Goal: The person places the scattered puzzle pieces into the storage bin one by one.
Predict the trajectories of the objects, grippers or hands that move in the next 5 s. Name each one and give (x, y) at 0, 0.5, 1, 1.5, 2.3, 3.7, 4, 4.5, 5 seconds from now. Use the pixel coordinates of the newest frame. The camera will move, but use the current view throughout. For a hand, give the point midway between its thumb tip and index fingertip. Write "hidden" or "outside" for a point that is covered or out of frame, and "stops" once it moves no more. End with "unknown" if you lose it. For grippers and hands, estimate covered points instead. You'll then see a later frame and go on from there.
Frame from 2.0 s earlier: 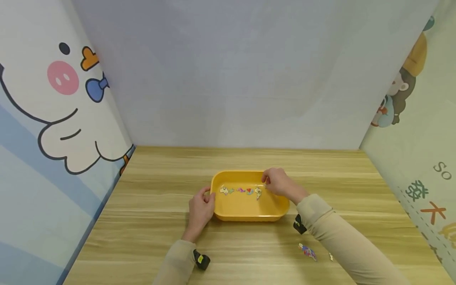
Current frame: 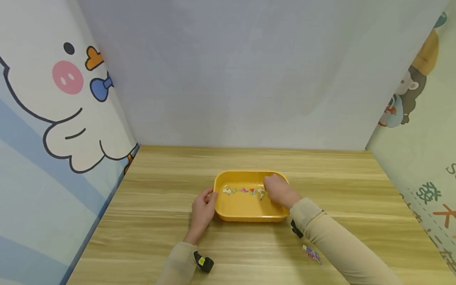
right hand: (265, 188) (265, 188) (260, 182) (264, 178) (303, 197) (300, 243) (300, 245) (298, 243) (294, 245)

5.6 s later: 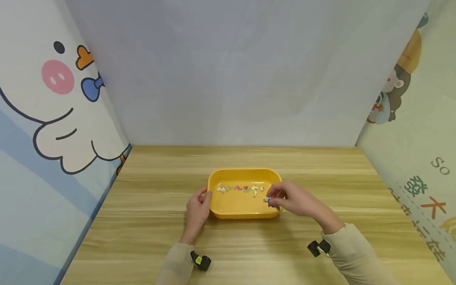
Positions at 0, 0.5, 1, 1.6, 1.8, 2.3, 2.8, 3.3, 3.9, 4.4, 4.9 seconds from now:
purple puzzle piece: (271, 203) (263, 194) (254, 194) (243, 197) (240, 198) (235, 200) (228, 203) (226, 205) stops
right hand: (264, 199) (256, 188) (247, 188) (237, 191) (234, 192) (229, 195) (224, 197) (222, 199) (220, 201) stops

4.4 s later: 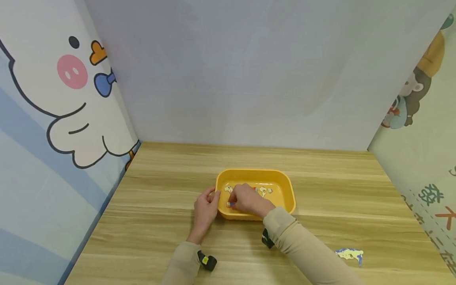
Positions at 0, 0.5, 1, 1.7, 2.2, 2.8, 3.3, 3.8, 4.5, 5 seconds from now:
right hand: (227, 202) (228, 203) (228, 201) (245, 194) (253, 200) (267, 207) (293, 219) (325, 240) (332, 248) (336, 251)

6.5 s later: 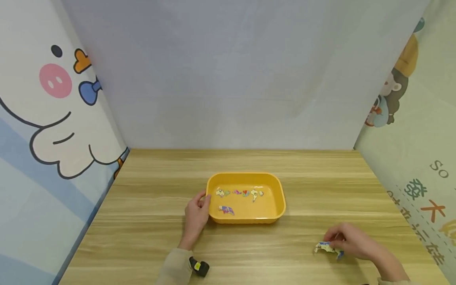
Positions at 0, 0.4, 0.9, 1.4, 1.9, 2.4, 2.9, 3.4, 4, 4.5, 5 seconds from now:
long yellow and blue puzzle piece: (328, 248) (317, 235) (306, 224) (293, 210) (285, 205) (275, 199) (268, 195) (264, 195) (256, 201) (251, 203) (251, 204)
right hand: (317, 239) (308, 228) (298, 215) (288, 204) (279, 199) (271, 195) (264, 192) (260, 192) (254, 196) (252, 199) (252, 200)

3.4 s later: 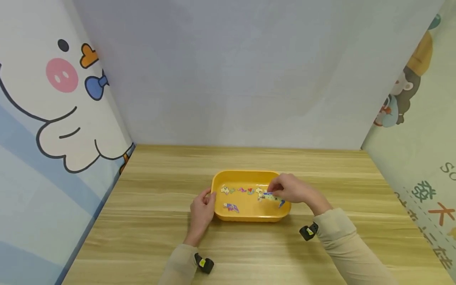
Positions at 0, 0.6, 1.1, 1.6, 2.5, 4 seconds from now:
long yellow and blue puzzle piece: (273, 197) (265, 202) (260, 204) stops
right hand: (265, 191) (259, 194) (257, 197) (257, 199) (255, 201) (260, 197)

